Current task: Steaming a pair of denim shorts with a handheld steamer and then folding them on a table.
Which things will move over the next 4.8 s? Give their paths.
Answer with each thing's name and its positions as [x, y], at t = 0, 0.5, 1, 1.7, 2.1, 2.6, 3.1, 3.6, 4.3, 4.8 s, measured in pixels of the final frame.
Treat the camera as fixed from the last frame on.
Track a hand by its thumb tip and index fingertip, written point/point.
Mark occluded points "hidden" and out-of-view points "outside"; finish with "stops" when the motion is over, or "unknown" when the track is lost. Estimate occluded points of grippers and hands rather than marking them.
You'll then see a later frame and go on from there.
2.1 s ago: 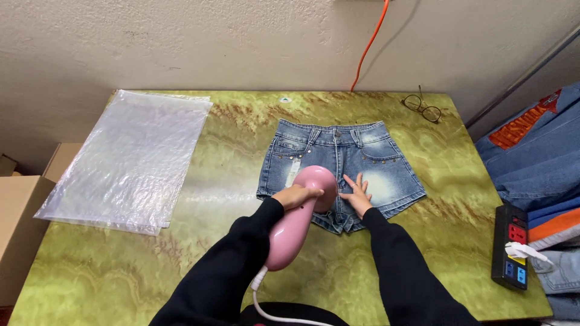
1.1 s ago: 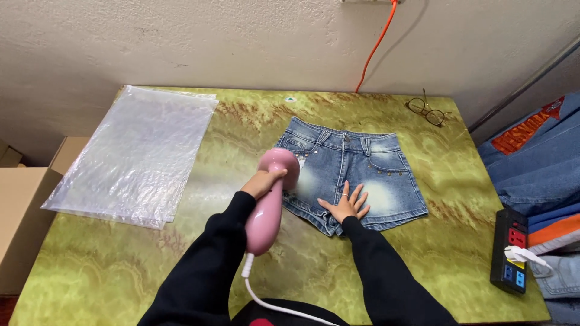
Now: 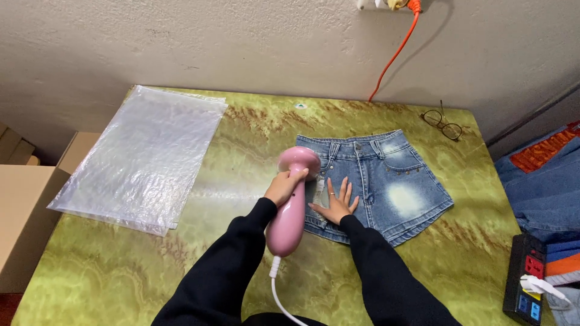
pink handheld steamer: [291, 199] [309, 180] [307, 169] [306, 171] [334, 204] [398, 240] [419, 243] [421, 239] [448, 247] [448, 242]
faded blue denim shorts: [366, 186] [368, 185] [360, 187] [360, 187] [360, 187] [351, 191] [342, 189] [319, 190] [292, 191] [295, 192]
left hand: [312, 171]/[302, 181] [324, 154]/[313, 162] [321, 143]/[305, 151] [323, 144]/[311, 154] [338, 161]/[339, 171] [309, 196]/[307, 190] [297, 192]/[297, 187] [271, 191]/[269, 184] [242, 193]/[222, 174] [230, 179]/[211, 180]
right hand: [308, 206]/[330, 177] [315, 209]/[330, 180] [312, 215]/[327, 185] [313, 217]/[324, 189] [323, 200]/[330, 187] [376, 242]/[394, 217] [396, 246]/[420, 227] [398, 248]/[422, 228] [426, 255]/[464, 233] [370, 200]/[389, 189]

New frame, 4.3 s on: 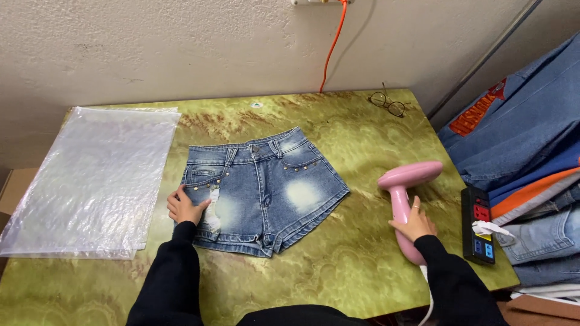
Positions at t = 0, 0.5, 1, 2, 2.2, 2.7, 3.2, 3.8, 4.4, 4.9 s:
faded blue denim shorts: [260, 190] [262, 191] [264, 189] [228, 219] [238, 214] [271, 219] [268, 199] stops
left hand: [209, 201]/[185, 186] [194, 190]/[174, 195] [208, 177]/[205, 171] [183, 166]/[184, 175] [169, 162]/[176, 160] [206, 167]/[189, 161] [259, 206]/[251, 192] [260, 202]/[250, 187] [282, 209]/[273, 195] [285, 206]/[279, 191]
right hand: [391, 222]/[418, 196] [334, 184]/[350, 171] [313, 179]/[318, 167] [251, 153]/[250, 148] [298, 140]/[298, 137] [334, 169]/[339, 154] [303, 206]/[303, 187] [278, 205]/[277, 186] [292, 216]/[288, 200] [379, 204]/[405, 181]

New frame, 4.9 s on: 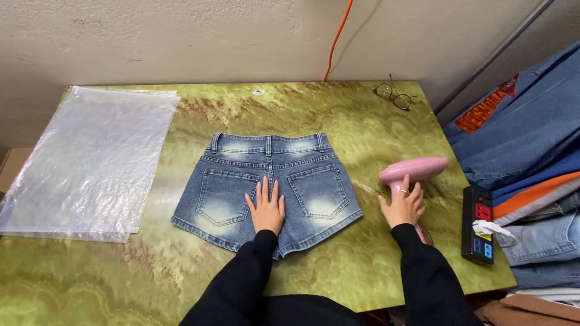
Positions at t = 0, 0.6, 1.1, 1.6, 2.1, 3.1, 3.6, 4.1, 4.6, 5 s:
pink handheld steamer: [405, 195] [394, 211] [310, 202] [316, 198] [321, 211] [317, 219] [317, 216] [319, 224] [324, 214] [340, 221]
faded blue denim shorts: [269, 190] [269, 190] [269, 190] [269, 190] [269, 190] [270, 179] [272, 180] [270, 176] stops
left hand: [284, 198]/[278, 182] [277, 187]/[277, 172] [275, 184]/[275, 170] [276, 184]/[274, 169] [273, 183]/[274, 168] [263, 186]/[266, 183] [270, 198]/[271, 182] [268, 196]/[268, 178] [277, 195]/[266, 180] [272, 194]/[264, 180]
right hand: [380, 200]/[408, 177] [379, 202]/[397, 189] [303, 185]/[305, 183] [307, 184]/[311, 187] [307, 196]/[311, 199] [303, 207]/[306, 210] [304, 205]/[308, 207] [306, 209]/[314, 209] [310, 207]/[312, 205] [322, 218]/[323, 214]

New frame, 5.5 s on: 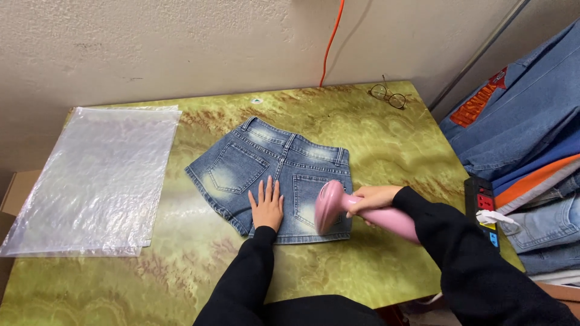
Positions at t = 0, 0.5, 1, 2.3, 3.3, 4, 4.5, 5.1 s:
pink handheld steamer: [365, 211] [357, 214] [332, 193] [330, 173] [342, 173] [326, 183] [359, 181] [375, 186]
right hand: [348, 219]/[356, 214] [336, 218]/[347, 218] [311, 196]/[321, 196] [310, 166]/[320, 169] [320, 169]/[335, 167] [305, 183]/[315, 182] [340, 185]/[352, 182] [355, 190]/[366, 187]

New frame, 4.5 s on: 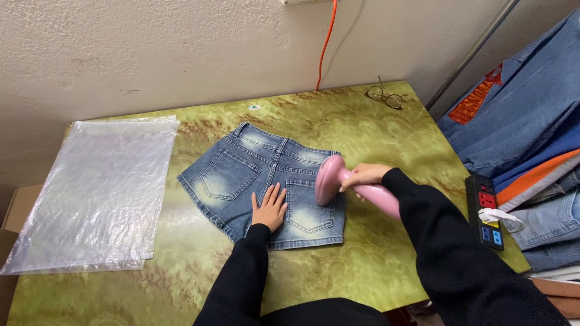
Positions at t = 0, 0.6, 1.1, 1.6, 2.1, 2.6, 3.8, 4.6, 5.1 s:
pink handheld steamer: [359, 187] [376, 191] [342, 198] [369, 205] [374, 209] [337, 207] [335, 226] [360, 223] [376, 216]
left hand: [287, 205]/[285, 189] [290, 207]/[287, 191] [288, 204]/[290, 191] [298, 209]/[292, 192] [292, 206]/[288, 190] [285, 209]/[287, 192] [281, 211]/[282, 196] [300, 209]/[284, 195] [301, 211]/[292, 195]
right hand: [340, 192]/[353, 188] [356, 196]/[367, 193] [320, 203]/[330, 199] [352, 215]/[364, 208] [357, 219]/[367, 214] [318, 213]/[328, 210] [320, 231]/[326, 224] [344, 234]/[351, 228] [358, 224]/[367, 219]

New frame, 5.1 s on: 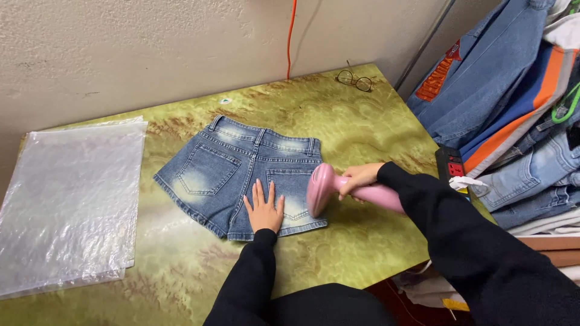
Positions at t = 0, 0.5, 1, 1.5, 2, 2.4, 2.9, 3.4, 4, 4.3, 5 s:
pink handheld steamer: [355, 192] [375, 179] [339, 192] [326, 202] [311, 181] [308, 178] [313, 184] [315, 181] [326, 179] [324, 178] [333, 180]
faded blue denim shorts: [248, 178] [248, 176] [269, 204] [278, 208] [279, 207] [279, 207] [279, 207] [279, 207] [267, 210] [262, 208] [262, 208]
left hand: [283, 198]/[273, 183] [279, 191]/[271, 177] [268, 188]/[262, 181] [278, 189]/[269, 166] [283, 193]/[269, 167] [279, 187]/[263, 158] [283, 181]/[264, 155] [283, 183]/[265, 157] [271, 172]/[259, 159] [277, 169]/[266, 154] [277, 174]/[268, 157]
right hand: [339, 202]/[347, 196] [351, 186]/[362, 182] [314, 180]/[323, 182] [304, 192]/[315, 194] [291, 163]/[298, 169] [288, 158]/[299, 165] [291, 166]/[303, 173] [292, 161]/[306, 168] [304, 160]/[313, 166] [300, 158]/[312, 166] [311, 160]/[321, 167]

